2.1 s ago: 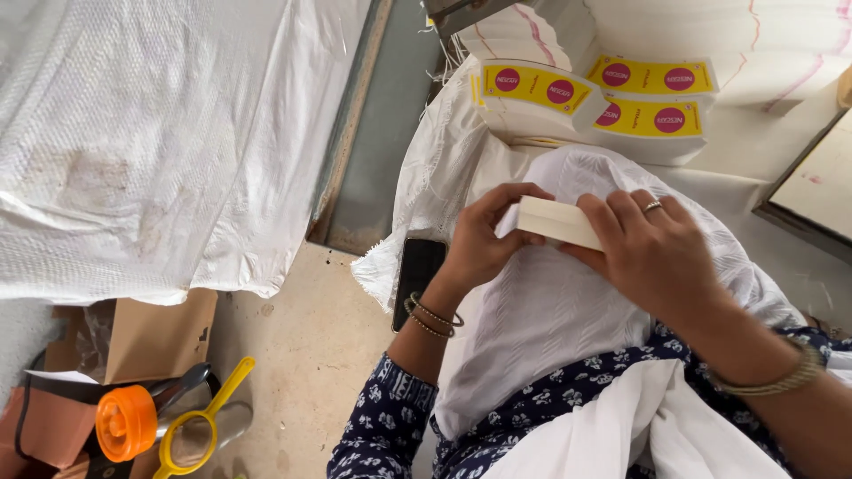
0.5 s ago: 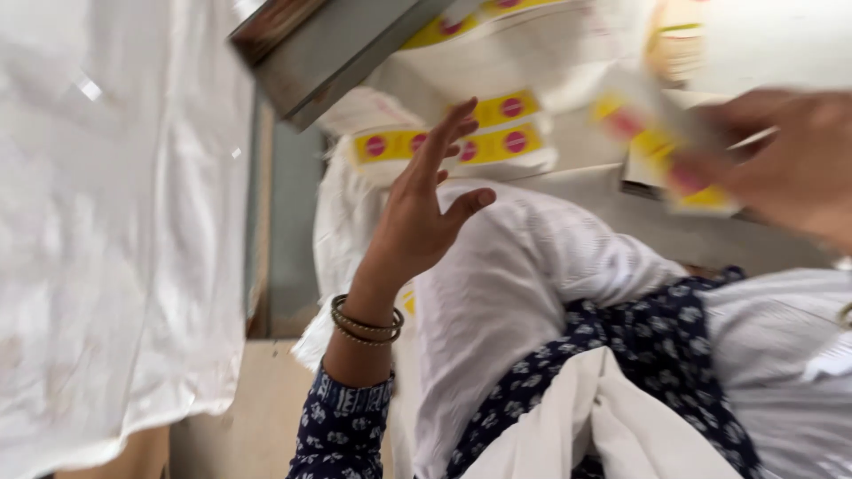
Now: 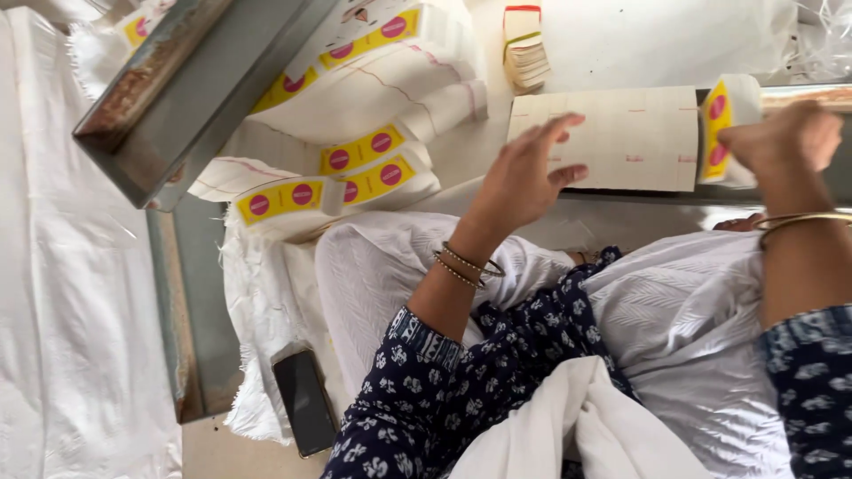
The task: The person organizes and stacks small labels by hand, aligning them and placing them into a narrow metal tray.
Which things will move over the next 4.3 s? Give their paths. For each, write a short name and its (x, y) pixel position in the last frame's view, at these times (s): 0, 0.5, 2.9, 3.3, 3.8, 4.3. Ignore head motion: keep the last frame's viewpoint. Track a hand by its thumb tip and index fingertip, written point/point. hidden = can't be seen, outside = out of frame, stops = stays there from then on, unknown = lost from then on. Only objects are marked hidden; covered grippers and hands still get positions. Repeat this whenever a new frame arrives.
stack of yellow labels: (281, 201) (281, 201) (289, 213) (310, 265) (355, 365) (339, 347)
left hand: (589, 168)/(580, 114) (643, 207)/(635, 161) (322, 225)/(319, 197) (344, 282)/(345, 248) (335, 444)/(313, 385) (226, 431)/(238, 362)
right hand: (722, 140)/(768, 143) (731, 114)/(755, 95) (618, 137)/(616, 166) (489, 230)/(486, 266) (381, 368)/(350, 335) (354, 355)/(330, 334)

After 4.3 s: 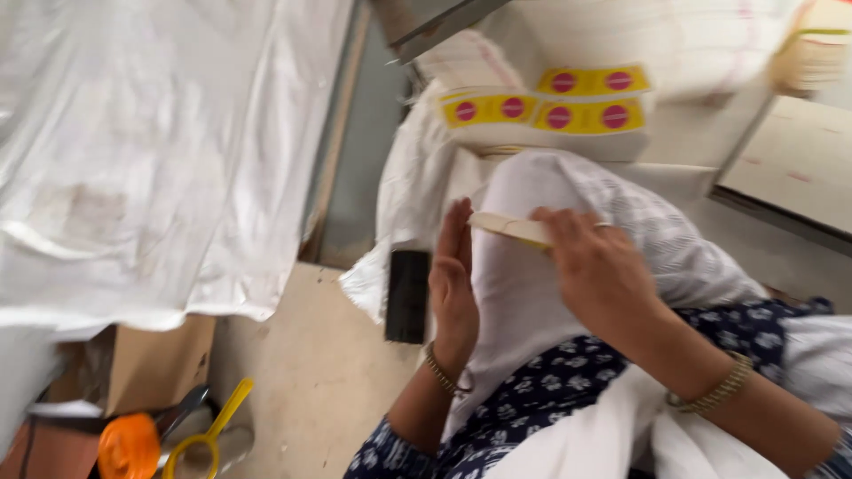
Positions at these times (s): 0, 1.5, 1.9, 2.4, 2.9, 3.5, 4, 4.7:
stack of yellow labels: (535, 236) (561, 226) (552, 231) (701, 164) outside outside outside outside
left hand: (419, 249)/(430, 201) (524, 231)/(525, 203) (510, 237)/(526, 207) (633, 168)/(653, 127) outside outside outside outside
right hand: (550, 250)/(537, 218) (663, 191)/(603, 174) (559, 247)/(552, 213) (723, 199)/(719, 186) outside outside outside outside

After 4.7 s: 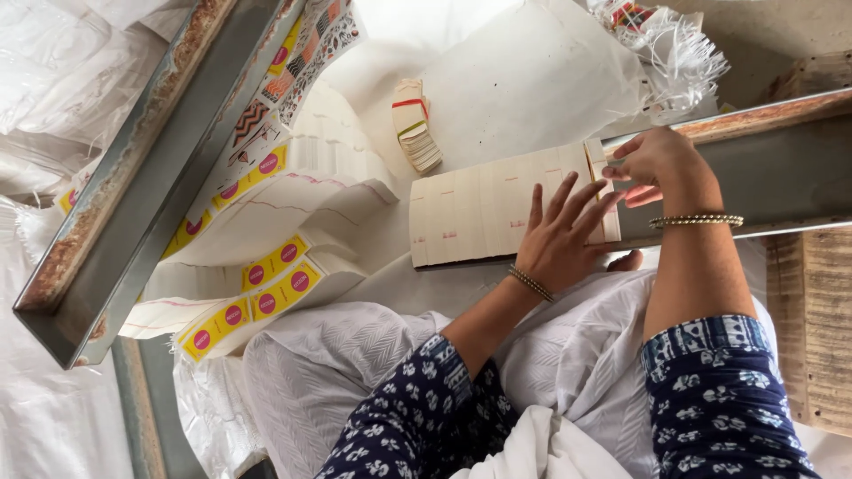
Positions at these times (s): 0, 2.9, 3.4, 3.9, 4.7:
thick bunch of yellow labels: hidden (278, 274) (287, 256) (222, 276) (310, 248)
left hand: (614, 252)/(615, 190) (302, 267)/(284, 251) (306, 252)/(291, 245) (213, 281)/(225, 281) (243, 318)/(228, 295)

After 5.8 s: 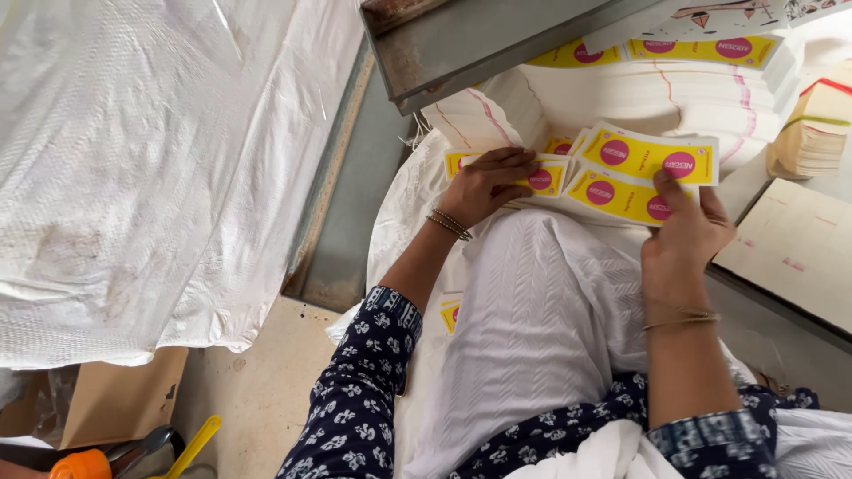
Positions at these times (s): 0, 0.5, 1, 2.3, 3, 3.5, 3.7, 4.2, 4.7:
thick bunch of yellow labels: (639, 178) (722, 180) (669, 321) (685, 347) (731, 377) (695, 371) (688, 371) (706, 355) (632, 343)
left hand: (528, 194)/(534, 166) (527, 191)/(532, 162) (597, 295)/(604, 279) (634, 340)/(626, 316) (703, 370)/(698, 326) (682, 352)/(674, 338) (654, 344)/(630, 333) (690, 346)/(661, 291) (496, 327)/(504, 268)
right hand: (658, 174)/(679, 161) (747, 176)/(779, 162) (702, 287)/(701, 248) (692, 357)/(700, 354) (757, 383)/(746, 357) (729, 381)/(705, 364) (722, 380)/(712, 360) (731, 351)/(712, 329) (615, 369)/(660, 311)

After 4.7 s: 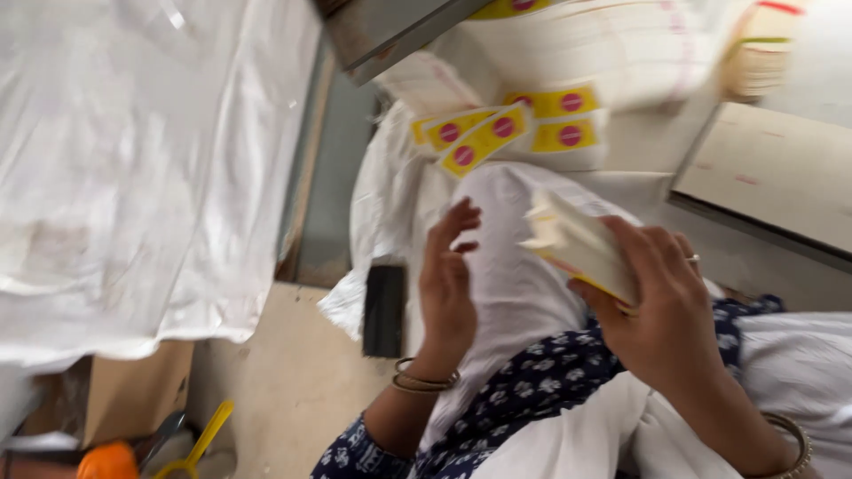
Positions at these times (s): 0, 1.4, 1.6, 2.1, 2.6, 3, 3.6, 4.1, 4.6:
thick bunch of yellow labels: (586, 253) (498, 241) (499, 236) (485, 233) (456, 240) (457, 242) (465, 240) (464, 243) (541, 214)
left hand: (459, 251)/(467, 204) (500, 199)/(485, 174) (496, 199)/(487, 175) (503, 264)/(494, 194) (376, 235)/(390, 187) (403, 249)/(431, 203) (480, 204)/(474, 176) (473, 223)/(462, 181) (494, 218)/(508, 170)
right hand: (575, 280)/(607, 219) (640, 212)/(624, 177) (597, 227)/(556, 187) (505, 261)/(517, 212) (497, 256)/(496, 196) (485, 250)/(496, 211) (487, 252)/(500, 211) (469, 259)/(510, 225) (540, 244)/(555, 199)

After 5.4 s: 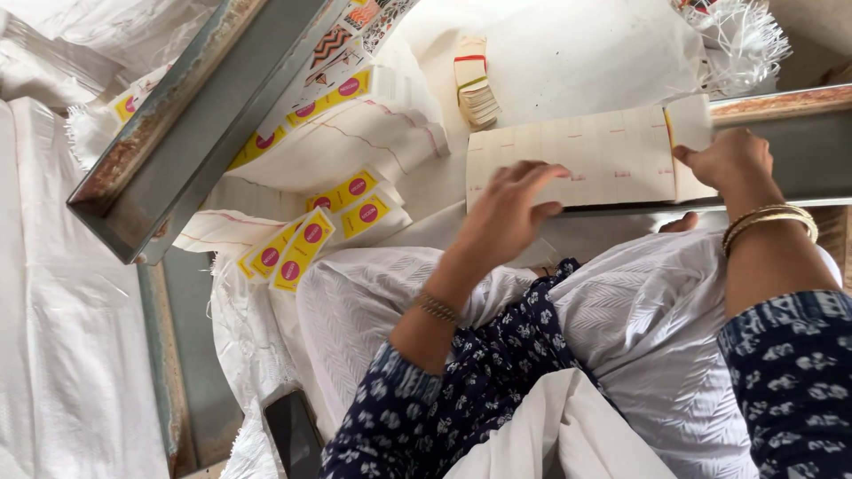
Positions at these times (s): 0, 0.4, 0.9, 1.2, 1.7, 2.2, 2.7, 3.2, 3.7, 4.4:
thin stack of yellow labels: (302, 250) (302, 250) (302, 250) (302, 250) (288, 269) (292, 273) (325, 357) (322, 373) (318, 362) (336, 359)
left hand: (564, 208)/(569, 173) (688, 213)/(674, 142) (678, 219)/(681, 153) (429, 221)/(405, 189) (248, 283)/(214, 278) (262, 298)/(232, 282) (266, 391)/(240, 372) (260, 409)/(261, 383) (195, 463)/(211, 395) (183, 461)/(193, 395)
right hand: (670, 157)/(716, 158) (719, 148)/(737, 157) (632, 153)/(635, 145) (550, 145)/(547, 130) (294, 267)/(289, 226) (294, 279)/(288, 243) (322, 361)/(305, 336) (325, 396)/(297, 367) (314, 394)/(295, 358) (317, 386)/(291, 370)

